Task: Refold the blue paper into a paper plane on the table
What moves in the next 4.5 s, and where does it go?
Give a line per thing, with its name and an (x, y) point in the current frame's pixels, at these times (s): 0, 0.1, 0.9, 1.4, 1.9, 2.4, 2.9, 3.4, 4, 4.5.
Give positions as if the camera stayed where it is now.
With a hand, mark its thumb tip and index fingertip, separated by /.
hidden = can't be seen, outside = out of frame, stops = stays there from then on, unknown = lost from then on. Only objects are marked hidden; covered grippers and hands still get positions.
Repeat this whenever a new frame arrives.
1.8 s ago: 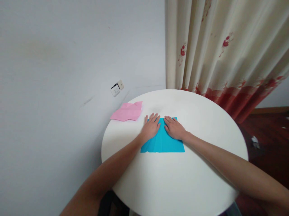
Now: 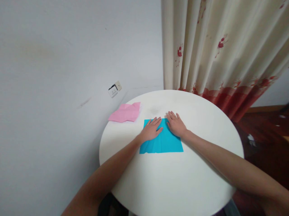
right hand: (168, 122)/(166, 115) (165, 124)/(163, 117) (163, 126)/(162, 119) (163, 126)/(162, 119) (163, 126)/(163, 119) (164, 126)/(163, 119) (163, 127)/(162, 119) (165, 124)/(166, 117) (175, 118)/(174, 115) (173, 118)/(174, 116)

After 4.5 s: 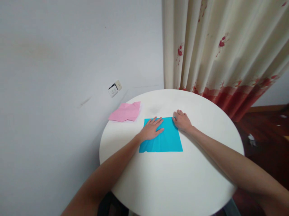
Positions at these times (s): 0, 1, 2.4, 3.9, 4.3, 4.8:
right hand: (173, 117)/(174, 115) (173, 117)/(174, 115) (175, 118)/(175, 119) (169, 125)/(168, 116) (170, 131)/(168, 116) (167, 129)/(168, 116)

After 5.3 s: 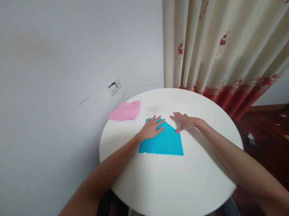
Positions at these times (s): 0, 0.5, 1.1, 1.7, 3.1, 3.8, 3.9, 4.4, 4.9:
right hand: (175, 134)/(170, 116) (170, 124)/(169, 114) (167, 126)/(167, 116) (167, 126)/(167, 116) (164, 127)/(165, 117) (169, 127)/(167, 116) (172, 129)/(169, 116) (177, 135)/(170, 118) (165, 126)/(165, 117)

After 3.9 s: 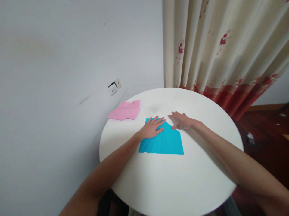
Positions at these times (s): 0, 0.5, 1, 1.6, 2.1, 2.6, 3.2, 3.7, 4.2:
right hand: (172, 129)/(168, 116) (177, 134)/(170, 118) (165, 126)/(164, 117) (165, 128)/(164, 117) unknown

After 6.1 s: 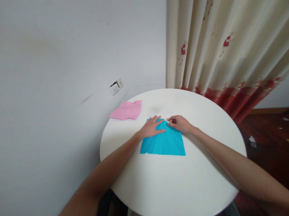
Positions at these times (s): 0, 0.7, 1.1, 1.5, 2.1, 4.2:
left hand: (165, 131)/(165, 120) (166, 131)/(163, 119) (166, 130)/(165, 121) (165, 128)/(165, 123) (163, 131)/(166, 130) (161, 128)/(165, 126)
right hand: (169, 124)/(168, 122) (169, 126)/(167, 122) (171, 126)/(168, 122) (171, 125)/(168, 122) (171, 124)/(168, 122) (167, 130)/(165, 128)

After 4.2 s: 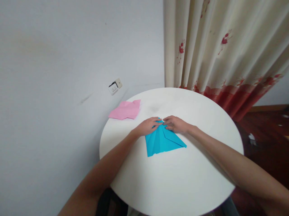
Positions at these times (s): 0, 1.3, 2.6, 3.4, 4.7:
left hand: (159, 126)/(163, 125) (165, 130)/(166, 121) (164, 128)/(165, 120) (162, 131)/(166, 124) (163, 132)/(166, 125)
right hand: (165, 129)/(163, 127) (166, 134)/(163, 118) (166, 130)/(165, 115) stops

